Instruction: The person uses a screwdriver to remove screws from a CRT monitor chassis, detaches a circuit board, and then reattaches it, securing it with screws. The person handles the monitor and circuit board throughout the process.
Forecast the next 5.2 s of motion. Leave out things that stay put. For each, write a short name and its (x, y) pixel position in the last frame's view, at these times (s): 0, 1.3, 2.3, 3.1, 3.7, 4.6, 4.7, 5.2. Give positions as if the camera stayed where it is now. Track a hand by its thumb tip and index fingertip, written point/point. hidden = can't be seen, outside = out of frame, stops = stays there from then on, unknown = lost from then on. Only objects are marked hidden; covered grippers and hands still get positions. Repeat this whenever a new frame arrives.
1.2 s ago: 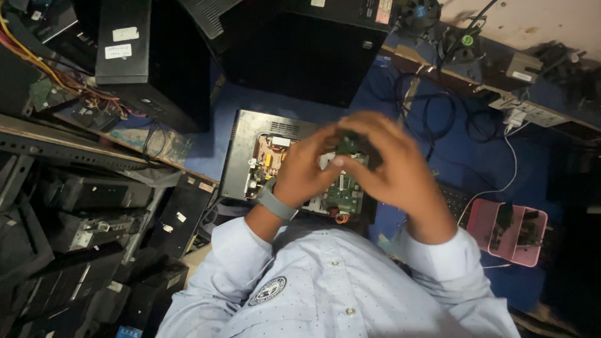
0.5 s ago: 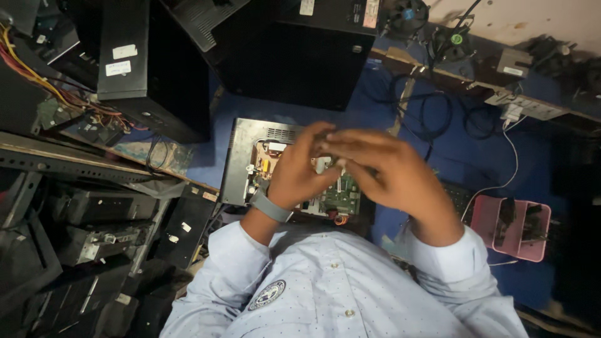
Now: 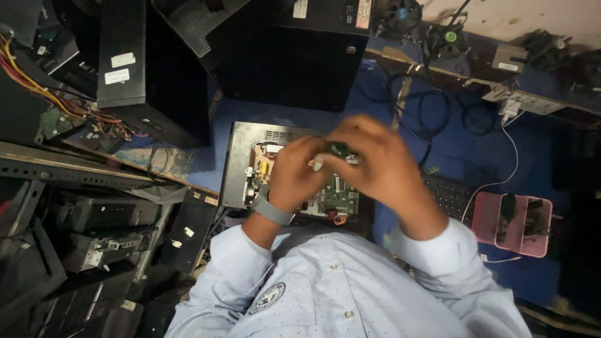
green-handled screwdriver: (338, 150) (331, 147) (256, 157) (260, 172) (257, 173) (273, 174) (274, 174) (277, 180)
left hand: (330, 162)/(327, 146) (329, 160)/(338, 136) (259, 156)/(237, 136) (257, 169)/(244, 149) (251, 169)/(244, 148) (270, 171)/(267, 149) (272, 172)/(268, 151) (277, 181)/(270, 164)
right hand: (324, 160)/(338, 138) (347, 161)/(361, 131) (392, 197)/(393, 196) (388, 190)/(388, 182) (336, 226)/(335, 220) (332, 222)/(330, 216) (333, 221)/(331, 216) (336, 218)/(333, 212)

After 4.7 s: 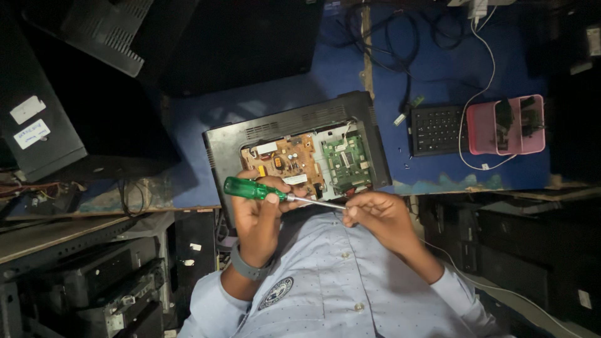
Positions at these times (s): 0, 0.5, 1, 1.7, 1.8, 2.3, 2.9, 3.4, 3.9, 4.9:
green-handled screwdriver: (277, 195) (283, 201) (284, 199) (282, 199) (284, 197) (295, 195) (304, 196) (361, 191) (362, 200) (364, 191)
left hand: (274, 195)/(260, 171) (284, 202)/(269, 187) (282, 199)/(266, 181) (285, 200)/(271, 188) (290, 198)/(275, 185) (301, 195)/(288, 183) (309, 197)/(300, 185) (357, 201)/(361, 180) (363, 214)/(358, 182) (356, 198)/(358, 179)
right hand: (354, 211)/(349, 206) (355, 207)/(350, 201) (354, 212)/(350, 197) (344, 190)/(349, 178) (345, 190)/(350, 178) (344, 192)/(349, 179) (343, 192)/(349, 179) (379, 197)/(374, 164) (358, 226)/(363, 194) (339, 208)/(383, 187)

